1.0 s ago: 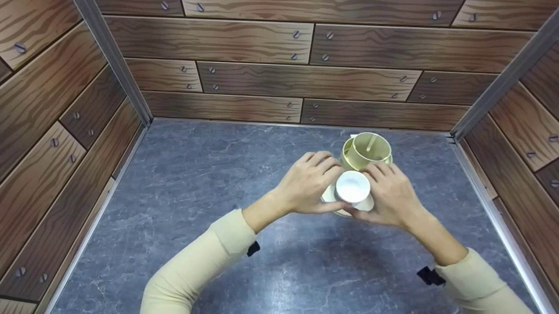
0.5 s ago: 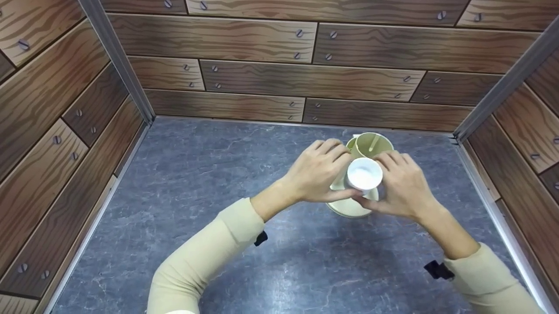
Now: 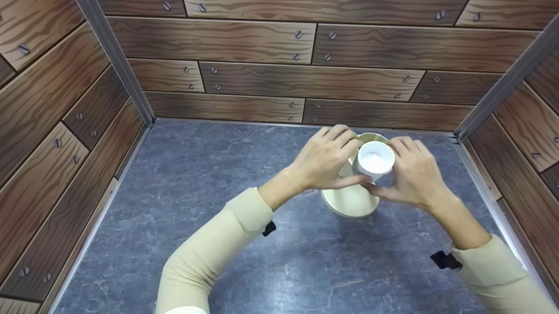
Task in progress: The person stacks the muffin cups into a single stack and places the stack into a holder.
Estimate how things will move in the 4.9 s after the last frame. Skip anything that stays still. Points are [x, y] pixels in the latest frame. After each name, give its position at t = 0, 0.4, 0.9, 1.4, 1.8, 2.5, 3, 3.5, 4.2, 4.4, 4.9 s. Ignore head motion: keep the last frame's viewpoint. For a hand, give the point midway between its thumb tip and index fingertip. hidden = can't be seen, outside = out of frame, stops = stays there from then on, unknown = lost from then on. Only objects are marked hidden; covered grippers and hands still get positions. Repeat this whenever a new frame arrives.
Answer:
stack of white muffin cups: [375, 160] [384, 151] [391, 138] [390, 134] [387, 135] [384, 136] [382, 136] [381, 137] stops
left hand: [370, 168] [378, 159] [384, 147] [383, 142] [381, 143] [378, 145] [376, 144] [375, 145] stops
right hand: [377, 172] [385, 162] [393, 152] [393, 147] [391, 148] [387, 148] [386, 148] [384, 150] stops

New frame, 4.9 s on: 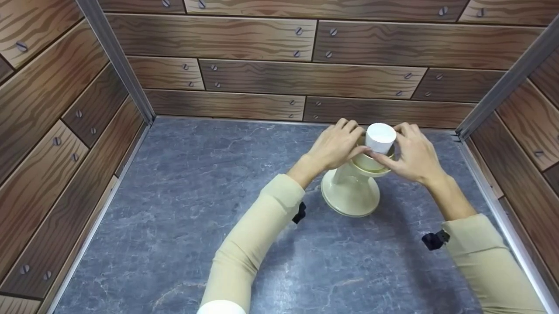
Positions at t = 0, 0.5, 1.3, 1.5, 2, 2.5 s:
left hand: [372, 146] [372, 146] [371, 145] [370, 146] [366, 151] [349, 161]

